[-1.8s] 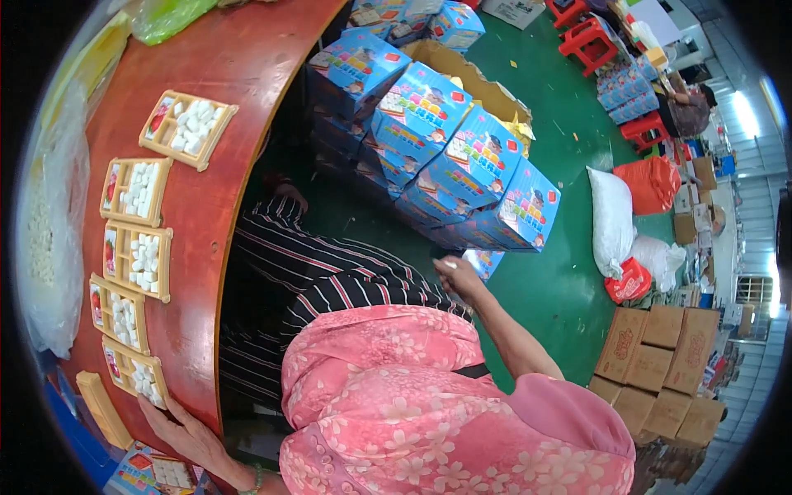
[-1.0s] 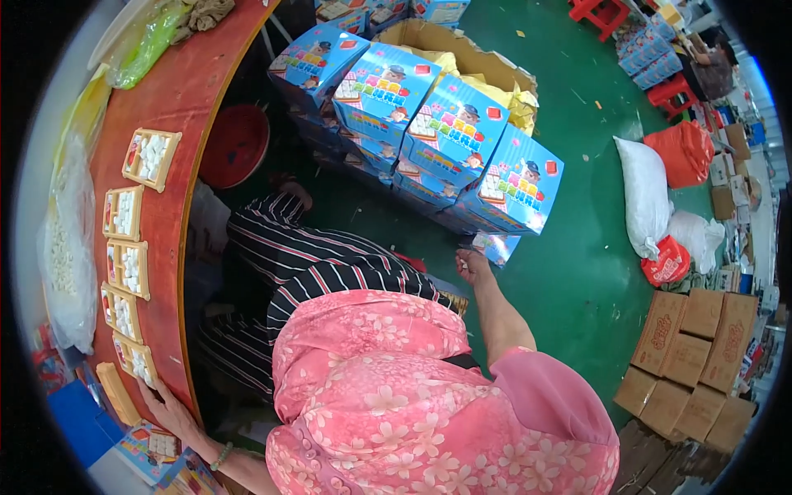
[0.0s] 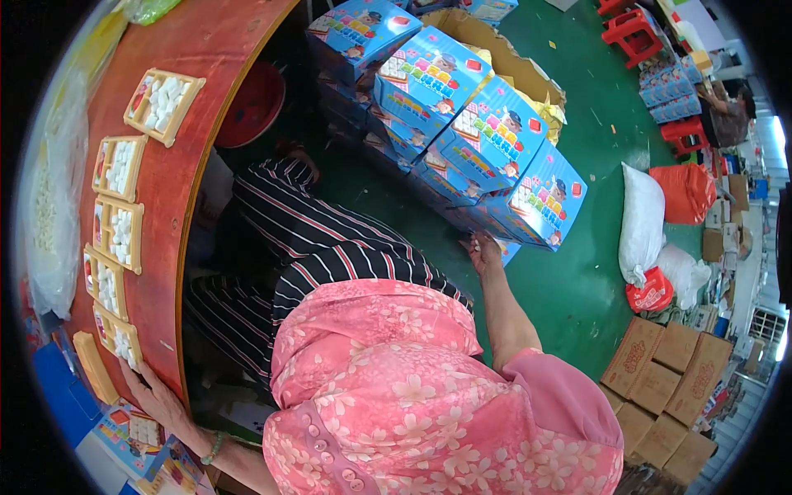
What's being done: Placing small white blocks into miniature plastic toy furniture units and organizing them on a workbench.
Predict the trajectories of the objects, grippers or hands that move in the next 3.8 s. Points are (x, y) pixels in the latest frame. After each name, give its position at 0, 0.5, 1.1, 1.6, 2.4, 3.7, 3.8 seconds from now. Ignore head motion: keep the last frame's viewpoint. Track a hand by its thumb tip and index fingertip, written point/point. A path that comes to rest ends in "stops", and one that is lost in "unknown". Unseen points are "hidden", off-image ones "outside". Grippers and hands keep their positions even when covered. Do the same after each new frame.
handful of small white blocks: (476, 245) (483, 245) (431, 216) (334, 165) (120, 313) (139, 330) (140, 332)
left hand: (138, 361)/(119, 354) (145, 366)/(126, 358) (167, 365)/(140, 359) (168, 355)/(139, 353) (162, 348)/(135, 348) (171, 364)/(148, 368) (176, 364)/(156, 368)
right hand: (475, 231)/(476, 227) (493, 238)/(492, 232) (483, 244)/(481, 243) (318, 139)/(330, 169) (131, 338)/(134, 334) (145, 346)/(139, 341) (145, 348)/(138, 343)

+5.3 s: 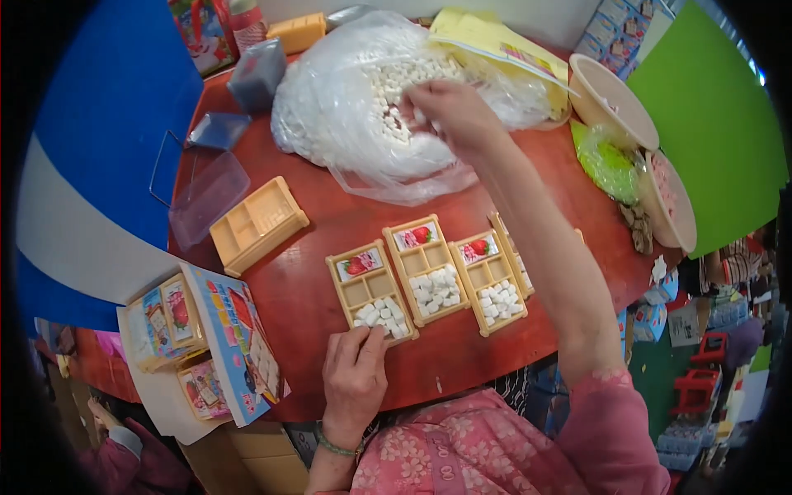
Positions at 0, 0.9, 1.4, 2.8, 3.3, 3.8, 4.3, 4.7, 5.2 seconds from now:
left hand: (381, 343)/(381, 328) (365, 359)/(349, 331) (385, 376)/(360, 341) (399, 381)/(371, 341) (396, 377)/(374, 343) (388, 370)/(363, 336) stops
right hand: (401, 92)/(394, 100) (438, 282)/(431, 270) (406, 370)/(383, 334) (411, 367)/(393, 332) (385, 326)/(375, 314) (381, 336)/(374, 329) (386, 336)/(377, 332) (387, 331)/(375, 322) (382, 335)/(359, 316)

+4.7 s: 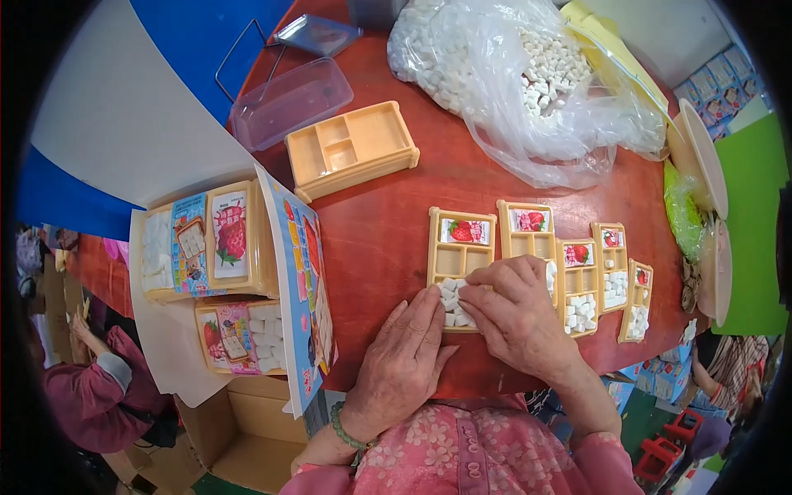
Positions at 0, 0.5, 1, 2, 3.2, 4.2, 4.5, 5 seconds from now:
beige toy tray with strawberry label: (459, 266) (462, 264) (465, 270) (465, 272) (467, 271) (473, 268) stops
left hand: (450, 348)/(440, 307) (446, 347)/(438, 305) (464, 361)/(452, 296) (461, 361)/(456, 308) (464, 361)/(458, 302) (461, 362)/(456, 309) (454, 361)/(450, 305) (469, 363)/(458, 300)
right hand: (471, 308)/(464, 295) (461, 310)/(444, 282) (495, 317)/(482, 293) (488, 318)/(484, 305) (482, 314)/(477, 305) (481, 308)/(472, 296) (529, 309)/(519, 291) (553, 305)/(553, 292)

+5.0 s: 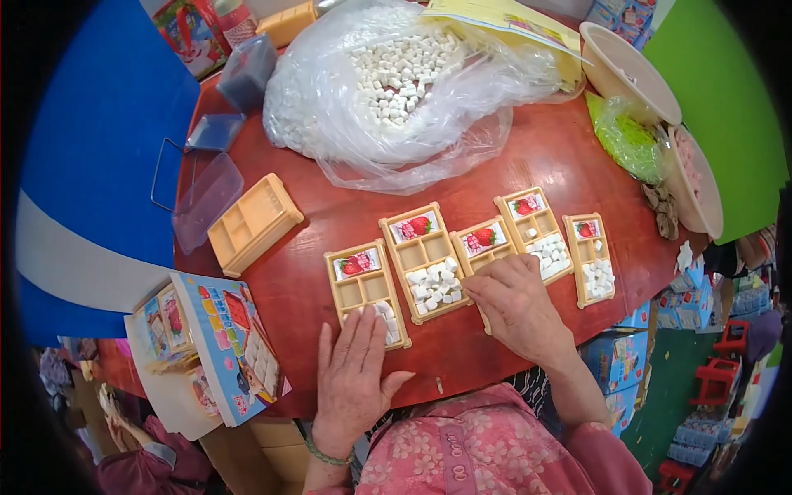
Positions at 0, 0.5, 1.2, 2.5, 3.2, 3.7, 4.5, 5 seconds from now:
small white block: hidden hidden hidden (457, 334) (450, 285) hidden hidden hidden
left hand: (410, 373)/(375, 320) (404, 366)/(375, 315) (441, 335)/(435, 283) (436, 339)/(434, 285) (431, 341)/(422, 292) (429, 342)/(422, 293) (429, 336)/(421, 301) (427, 334)/(424, 301)
right hand: (474, 298)/(467, 285) (452, 289)/(446, 275) (462, 281)/(462, 276) (466, 316)/(461, 302) (457, 290)/(459, 283) (455, 291)/(453, 283) (440, 282)/(433, 273) (442, 289)/(435, 284)

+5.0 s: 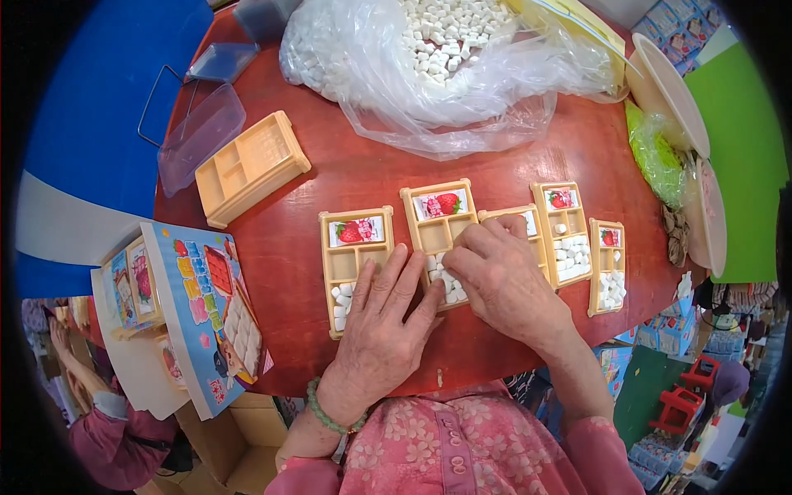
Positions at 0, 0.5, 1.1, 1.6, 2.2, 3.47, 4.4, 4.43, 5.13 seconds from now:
beige toy tray with strawberry label: (517, 251) (517, 251) (517, 251) (517, 251) (527, 264) (513, 264) stops
left hand: (434, 319)/(437, 283) (433, 320)/(425, 273) (435, 330)/(437, 282) (476, 344)/(476, 270) (490, 347)/(503, 279) (492, 344)/(499, 286) (502, 346)/(514, 286) (499, 346)/(514, 286) (493, 347)/(514, 288)
right hand: (458, 273)/(453, 266) (460, 287)/(457, 278) (528, 262)/(530, 254) (523, 269)/(525, 262) (537, 282)/(538, 274) (519, 288)/(517, 280) (535, 305)/(531, 291) (534, 306)/(530, 291) (533, 303)/(537, 293)

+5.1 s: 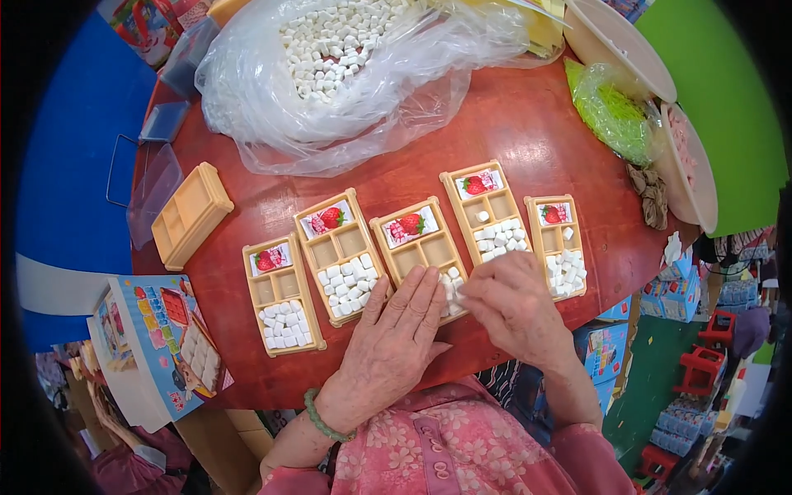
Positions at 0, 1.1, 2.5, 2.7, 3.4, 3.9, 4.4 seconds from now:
left hand: (437, 350)/(441, 288) (440, 349)/(444, 290) (443, 350)/(446, 293) (444, 349)/(443, 291) (431, 375)/(431, 320) (436, 373)/(430, 313) (433, 375)/(420, 316)
right hand: (466, 302)/(467, 291) (471, 292)/(461, 281) (464, 275)/(462, 269) (467, 279)/(456, 270) (476, 308)/(470, 302) (476, 325)/(465, 312) (457, 345)/(445, 295)

